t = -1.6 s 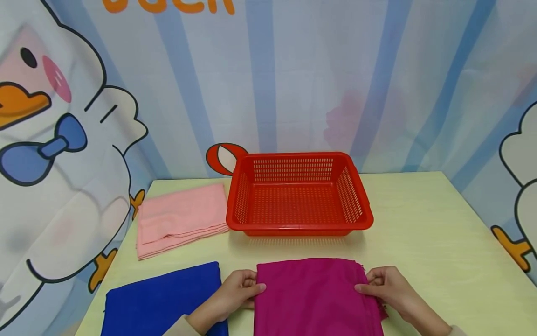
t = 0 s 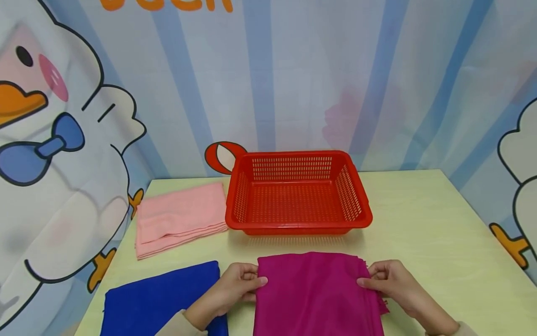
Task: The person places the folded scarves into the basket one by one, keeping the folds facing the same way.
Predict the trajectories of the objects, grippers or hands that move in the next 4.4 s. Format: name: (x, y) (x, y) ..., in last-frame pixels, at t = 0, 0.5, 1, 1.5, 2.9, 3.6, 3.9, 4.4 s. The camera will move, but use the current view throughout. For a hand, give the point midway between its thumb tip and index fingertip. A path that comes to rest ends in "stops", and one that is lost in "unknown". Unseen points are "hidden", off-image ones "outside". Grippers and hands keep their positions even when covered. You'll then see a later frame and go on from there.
folded magenta scarf: (315, 298) (314, 296) (315, 295) (314, 292) (307, 276) (307, 259) (305, 251) (303, 239)
left hand: (268, 270) (267, 268) (266, 266) (263, 263) (256, 239) (254, 226) (252, 219) (250, 209)
right hand: (352, 273) (352, 270) (353, 269) (354, 266) (350, 247) (350, 229) (349, 222) (345, 210)

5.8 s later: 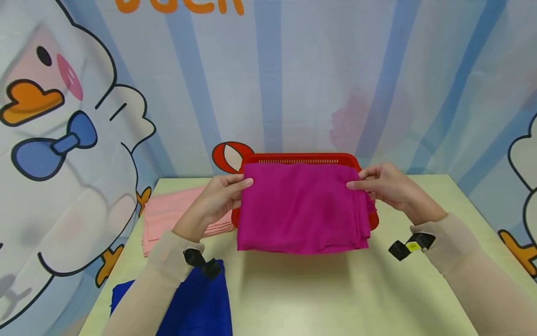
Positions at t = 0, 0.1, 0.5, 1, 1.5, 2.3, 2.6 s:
folded magenta scarf: (303, 207) (303, 205) (302, 198) (302, 192) (301, 186) (301, 181) hidden
left hand: (254, 179) (254, 177) (255, 173) (256, 167) (253, 160) (256, 157) unknown
right hand: (346, 184) (346, 182) (343, 175) (341, 169) (339, 164) (336, 161) unknown

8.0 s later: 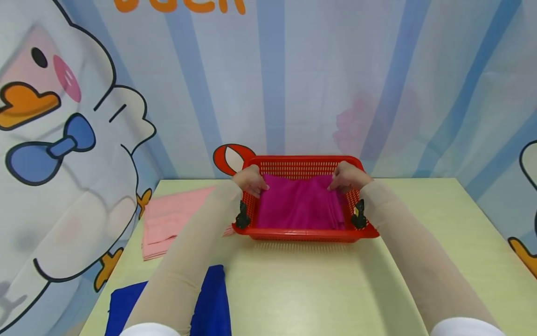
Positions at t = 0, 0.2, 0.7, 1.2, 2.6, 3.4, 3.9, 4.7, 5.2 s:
left hand: (268, 182) (268, 182) (268, 183) (266, 181) (266, 178) (263, 177) (255, 183) (249, 204) (246, 228)
right hand: (327, 184) (327, 184) (328, 186) (328, 190) (330, 185) (331, 185) (338, 181) (351, 180) (355, 180)

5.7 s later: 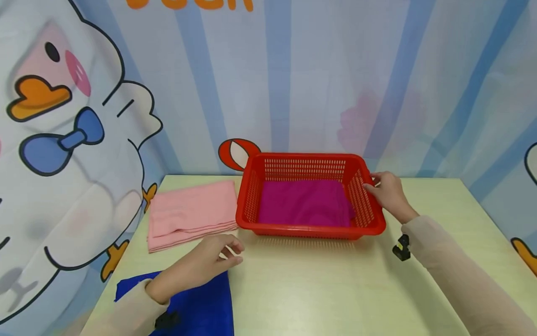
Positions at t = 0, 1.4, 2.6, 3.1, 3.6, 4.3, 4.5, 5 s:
folded blue scarf: (174, 305) (174, 305) hidden hidden hidden (177, 306) (179, 307) (185, 305)
left hand: (246, 249) (241, 300) unknown

